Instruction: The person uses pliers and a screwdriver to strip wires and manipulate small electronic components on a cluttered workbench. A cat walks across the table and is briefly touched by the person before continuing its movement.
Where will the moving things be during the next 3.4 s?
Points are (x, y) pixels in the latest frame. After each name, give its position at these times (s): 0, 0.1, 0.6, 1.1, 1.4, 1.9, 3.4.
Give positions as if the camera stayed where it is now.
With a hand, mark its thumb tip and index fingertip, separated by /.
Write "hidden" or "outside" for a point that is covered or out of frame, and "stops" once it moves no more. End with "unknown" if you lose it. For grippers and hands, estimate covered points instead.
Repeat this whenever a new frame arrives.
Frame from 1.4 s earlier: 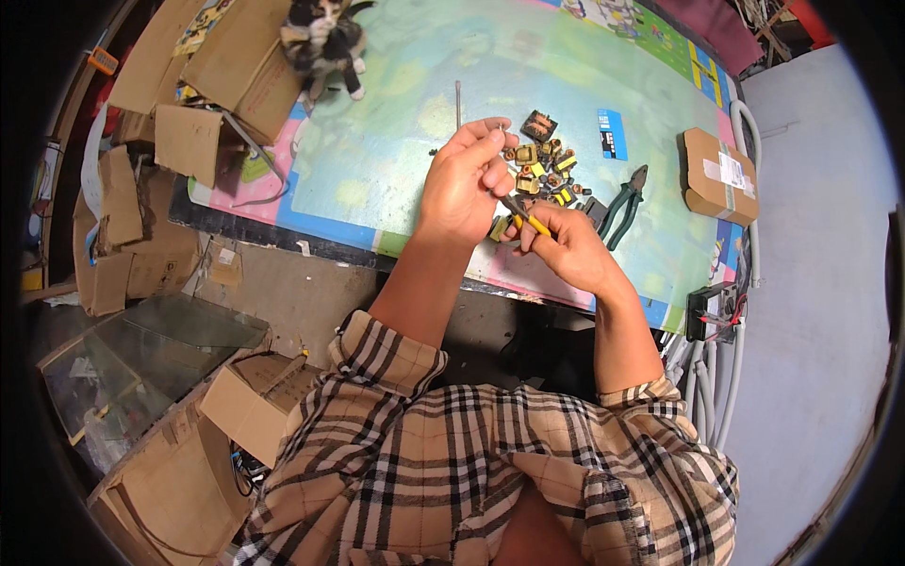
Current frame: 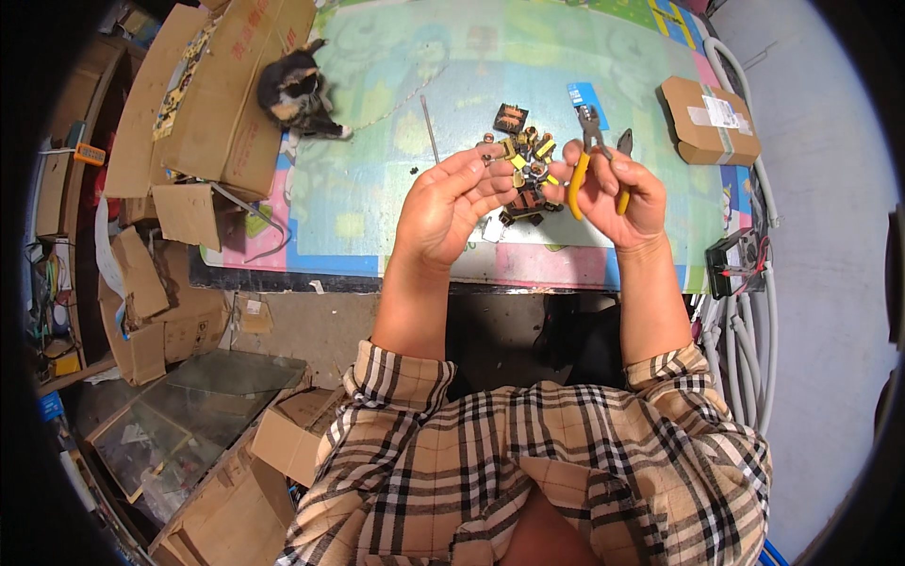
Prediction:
yellow-handled pliers: (595, 158) (579, 162) (537, 170) (531, 171) (530, 171) (526, 173) (514, 169)
left hand: (476, 162)/(495, 150) (473, 159)/(492, 149) (470, 158)/(484, 151) (464, 156)/(486, 152) (467, 157)/(486, 152) (474, 159)/(478, 147) (477, 164)/(472, 154)
right hand: (622, 162)/(613, 188) (600, 164)/(591, 192) (534, 188)/(535, 184) (532, 190)/(539, 185) (531, 189)/(541, 180) (527, 193)/(528, 190) (525, 191)/(536, 181)

